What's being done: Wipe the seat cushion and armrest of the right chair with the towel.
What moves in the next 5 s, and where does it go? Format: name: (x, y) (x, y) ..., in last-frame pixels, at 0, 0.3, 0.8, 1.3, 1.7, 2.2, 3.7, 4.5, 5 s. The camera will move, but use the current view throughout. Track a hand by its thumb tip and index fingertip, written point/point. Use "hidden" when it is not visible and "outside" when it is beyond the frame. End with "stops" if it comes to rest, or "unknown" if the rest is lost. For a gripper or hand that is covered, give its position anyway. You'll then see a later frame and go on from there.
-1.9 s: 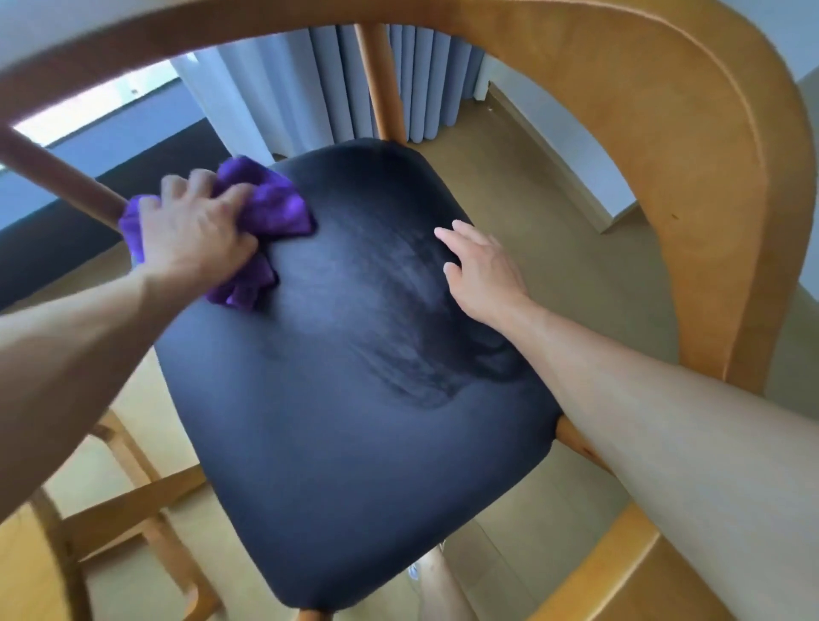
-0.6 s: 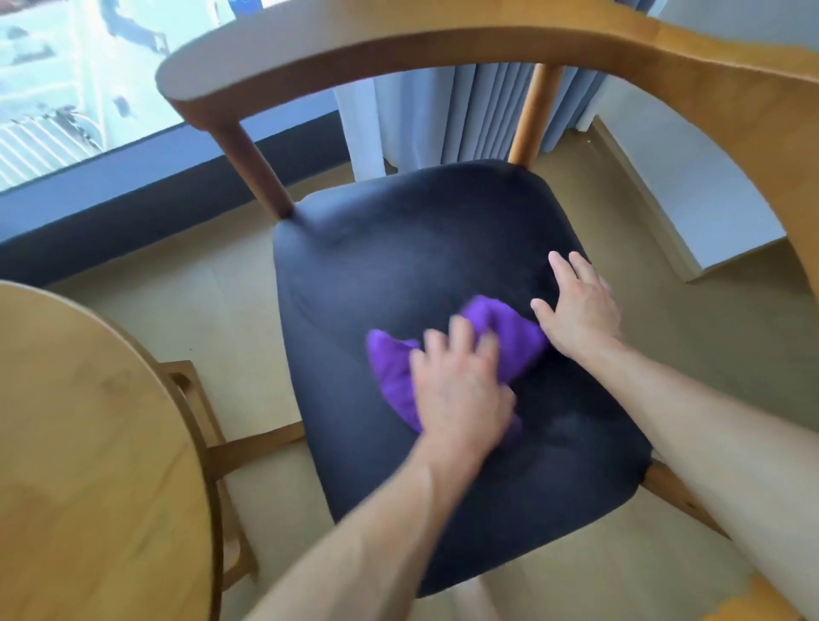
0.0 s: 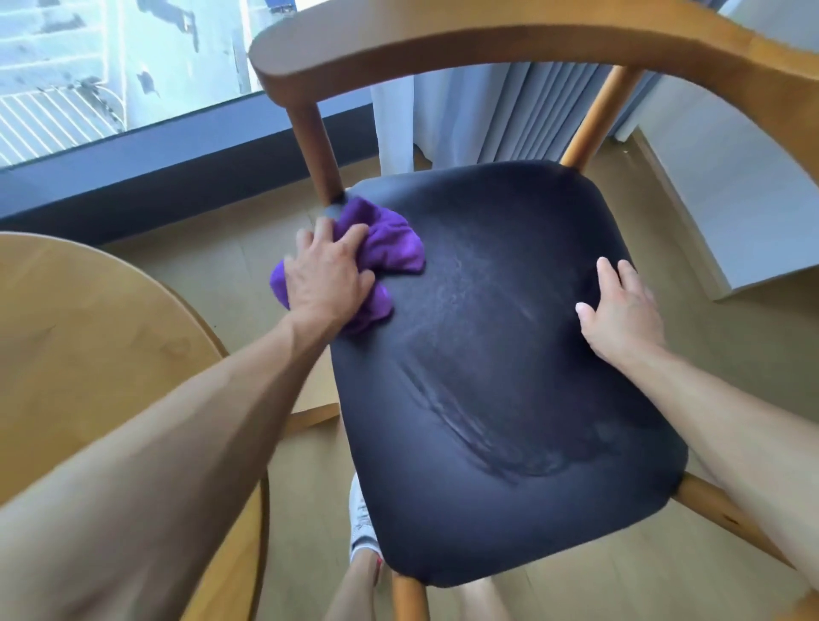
purple towel: (365, 260) (466, 371) (441, 389) (378, 383) (412, 399) (393, 477) (595, 465) (636, 461) (583, 401)
left hand: (365, 274)/(362, 240) (504, 375)/(474, 345) (372, 243)/(395, 229) (385, 232)/(394, 225) (388, 268)/(391, 226) (376, 259)/(389, 232) (442, 314)/(426, 264) stops
right hand: (586, 303)/(611, 260) (569, 296)/(588, 264) (430, 392)/(462, 324) (369, 383)/(348, 331) (413, 395)/(384, 358) (412, 516)/(378, 504) (592, 472)/(632, 427) (658, 450)/(682, 408) (578, 405)/(608, 366)

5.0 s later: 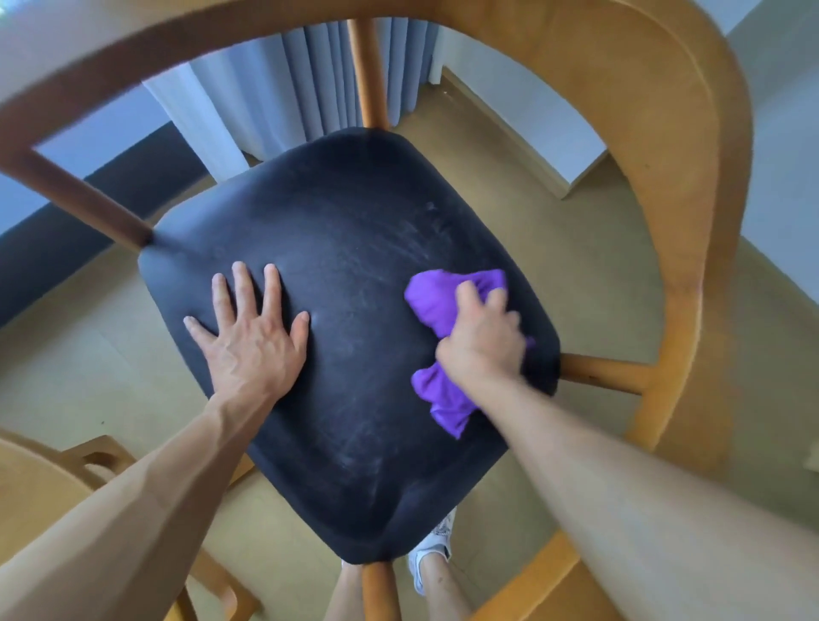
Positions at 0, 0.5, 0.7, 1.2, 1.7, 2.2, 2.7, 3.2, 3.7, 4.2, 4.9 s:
purple towel: (454, 335) (519, 313) (443, 234) (413, 252) (288, 241) (430, 382) (478, 324) (446, 415) (452, 378) (344, 466) (369, 497)
left hand: (303, 311)/(265, 271) (300, 311)/(264, 271) (302, 310)/(266, 269) (300, 309)/(261, 271) (296, 226)/(242, 202) (459, 422)/(474, 402) (535, 333)/(538, 308) (468, 467)/(484, 469) (467, 393)/(508, 365) (348, 533)/(361, 538) (359, 523)/(363, 491)
right hand: (451, 341)/(463, 296) (527, 285)/(559, 265) (426, 251)/(455, 206) (431, 251)/(411, 220) (314, 204)/(312, 226) (443, 217)/(425, 210) (479, 234)/(448, 230) (490, 260)/(449, 240) (480, 286)/(449, 246) (478, 302)/(451, 255) (408, 329)/(423, 266)

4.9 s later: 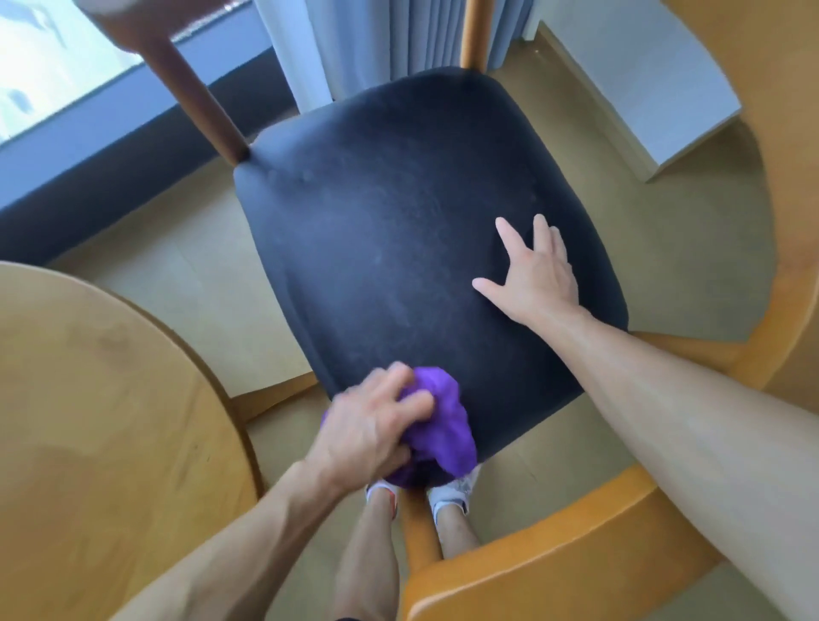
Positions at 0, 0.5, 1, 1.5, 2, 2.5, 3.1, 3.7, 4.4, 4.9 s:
purple towel: (422, 423) (389, 325) (305, 165) (397, 244) (362, 107) (448, 114) (457, 157) (427, 307) (366, 288) (329, 221)
left hand: (410, 443)/(417, 416) (413, 343)/(417, 316) (284, 158)/(287, 142) (423, 256)/(436, 247) (393, 96)/(386, 82) (442, 90)/(466, 69) (442, 146)/(462, 129) (425, 330)/(424, 312) (366, 279)/(352, 255) (316, 251)/(303, 210)
right hand: (478, 278)/(504, 217) (477, 277)/(504, 215) (476, 278)/(504, 216) (474, 281)/(501, 220) (476, 278)/(503, 210) (473, 282)/(501, 216) (470, 277)/(497, 217) (494, 284)/(493, 244) (420, 260)/(418, 267) (363, 181)/(363, 162)

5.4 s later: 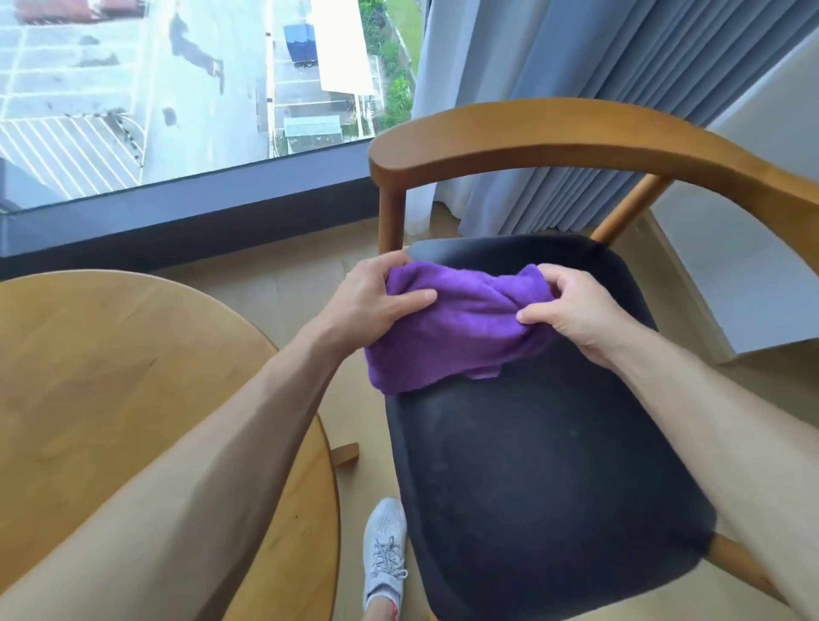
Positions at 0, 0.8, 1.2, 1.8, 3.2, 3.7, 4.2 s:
purple towel: (458, 323) (400, 227) (398, 211) (397, 217) (629, 214) (625, 223) (647, 288)
left hand: (434, 290)/(421, 290) (326, 190)/(330, 183) (376, 189)/(394, 186) (379, 203)/(385, 190) (620, 199)/(635, 191) (612, 209)/(625, 195) (649, 264)/(644, 263)
right hand: (517, 321)/(513, 297) (444, 208)/(437, 200) (408, 189)/(396, 178) (412, 202)/(407, 184) (646, 218)/(648, 195) (640, 233)/(646, 207) (657, 314)/(673, 281)

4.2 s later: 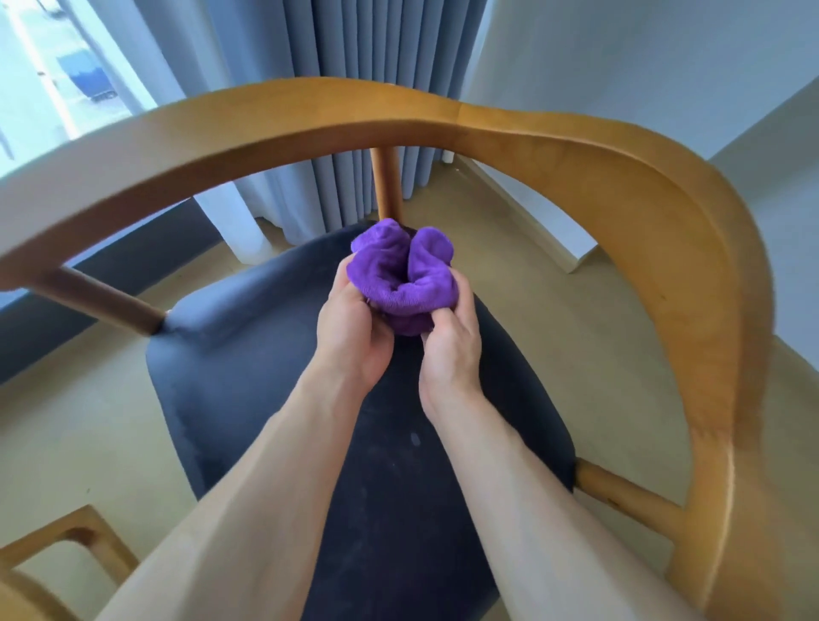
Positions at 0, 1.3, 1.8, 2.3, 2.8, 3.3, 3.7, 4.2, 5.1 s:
purple towel: (403, 275) outside outside outside outside (675, 510) (656, 525) outside outside
left hand: (388, 253)/(396, 247) outside outside outside outside (613, 504)/(640, 512) (633, 533)/(640, 543) outside outside
right hand: (423, 298)/(423, 259) outside outside outside outside (694, 519)/(680, 508) (665, 526)/(655, 503) outside outside

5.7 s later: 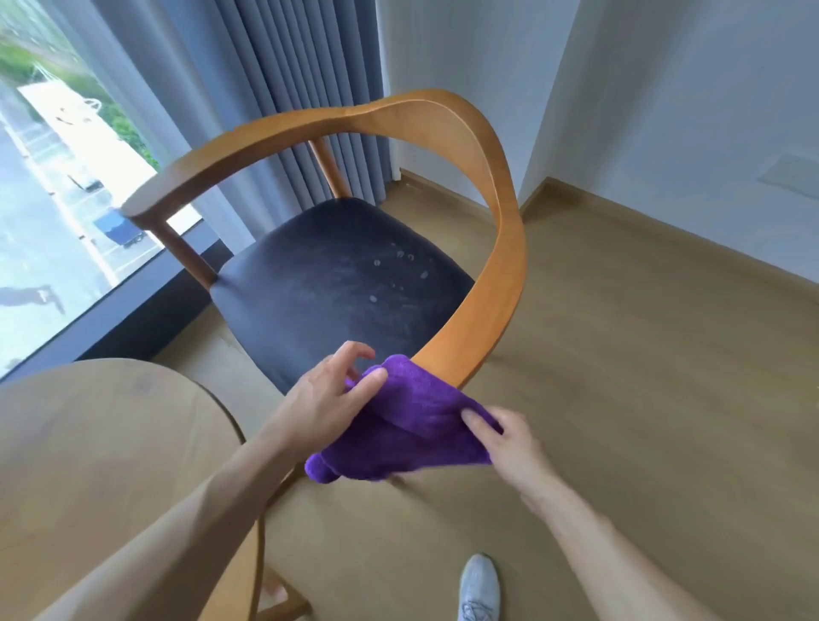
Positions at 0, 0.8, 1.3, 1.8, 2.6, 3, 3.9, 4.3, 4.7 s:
purple towel: (403, 423) (415, 402) (484, 325) (443, 375) (484, 325) (509, 255) (458, 124) (446, 126) (458, 115)
left hand: (383, 371)/(375, 366) (418, 365)/(387, 376) (495, 275)/(465, 289) (460, 335)/(429, 343) (492, 281)/(465, 300) (504, 210)/(494, 233) (447, 86)/(434, 106) (409, 97)/(408, 111) (433, 95)/(435, 108)
right hand: (461, 412)/(466, 436) (434, 379)/(435, 396) (512, 286)/(516, 309) (471, 348)/(479, 360) (509, 293)/(510, 308) (521, 214)/(520, 236) (450, 92)/(438, 100) (431, 88)/(419, 108) (446, 90)/(435, 105)

